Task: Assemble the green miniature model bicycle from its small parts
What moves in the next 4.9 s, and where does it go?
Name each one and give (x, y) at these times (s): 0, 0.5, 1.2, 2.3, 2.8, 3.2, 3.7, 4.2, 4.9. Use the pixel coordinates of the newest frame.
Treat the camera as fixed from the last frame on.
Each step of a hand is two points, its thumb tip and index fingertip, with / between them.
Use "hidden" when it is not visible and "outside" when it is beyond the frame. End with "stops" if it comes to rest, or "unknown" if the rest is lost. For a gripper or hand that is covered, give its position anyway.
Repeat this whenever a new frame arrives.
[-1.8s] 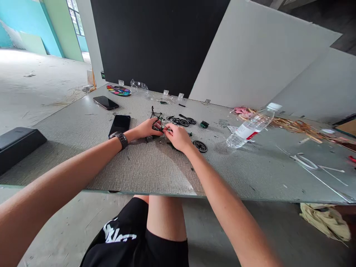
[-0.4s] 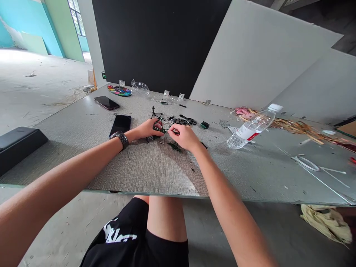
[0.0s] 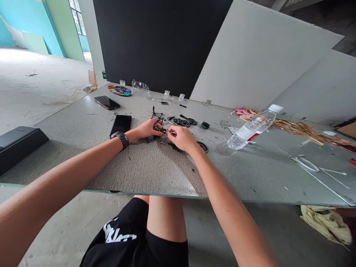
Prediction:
right hand: (168, 133)/(168, 136) (169, 133)/(169, 135) (169, 134)/(169, 137) (168, 133)/(168, 137) (166, 137)/(168, 140) (163, 153)/(165, 152) (166, 132)/(168, 135) (173, 129)/(172, 131) (173, 137)/(170, 138)

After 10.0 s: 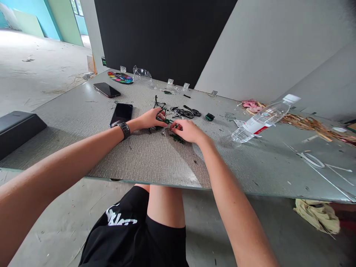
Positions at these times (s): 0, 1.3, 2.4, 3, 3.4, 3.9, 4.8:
right hand: (173, 129)/(171, 130) (177, 128)/(173, 129) (180, 128)/(173, 129) (179, 130)/(175, 130) (175, 129)/(174, 129) (178, 129)/(176, 130) (181, 125)/(176, 123)

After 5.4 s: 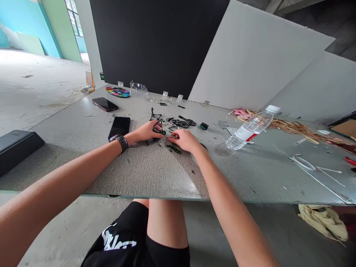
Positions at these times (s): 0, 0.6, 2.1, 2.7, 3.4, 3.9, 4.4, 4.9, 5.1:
right hand: (167, 139)/(170, 139) (175, 137)/(173, 138) (170, 142)/(166, 142) (174, 139)/(171, 140) (172, 141)/(171, 142) (174, 139)/(171, 140) (176, 143)/(172, 143) stops

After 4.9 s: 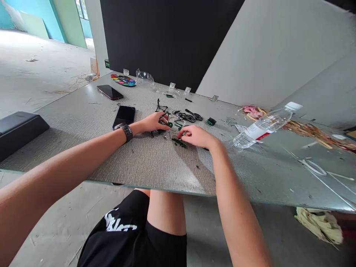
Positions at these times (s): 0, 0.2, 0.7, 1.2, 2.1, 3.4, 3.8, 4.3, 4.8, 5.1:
right hand: (183, 139)/(178, 139) (182, 139)/(178, 140) (183, 136)/(181, 137) (181, 146)/(177, 146) (178, 148)/(177, 147) (177, 147)/(176, 147) stops

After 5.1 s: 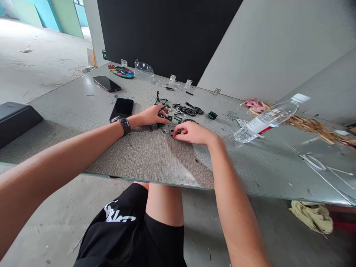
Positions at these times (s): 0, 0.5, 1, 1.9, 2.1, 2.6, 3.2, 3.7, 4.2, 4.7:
right hand: (176, 139)/(174, 139) (177, 136)/(174, 136) (178, 135)/(176, 137) (177, 138)/(176, 139) (177, 140)/(175, 140) (176, 140)/(174, 141) (178, 140)/(174, 140) (178, 139)/(175, 140) (178, 138)/(175, 139) (177, 105)/(175, 107)

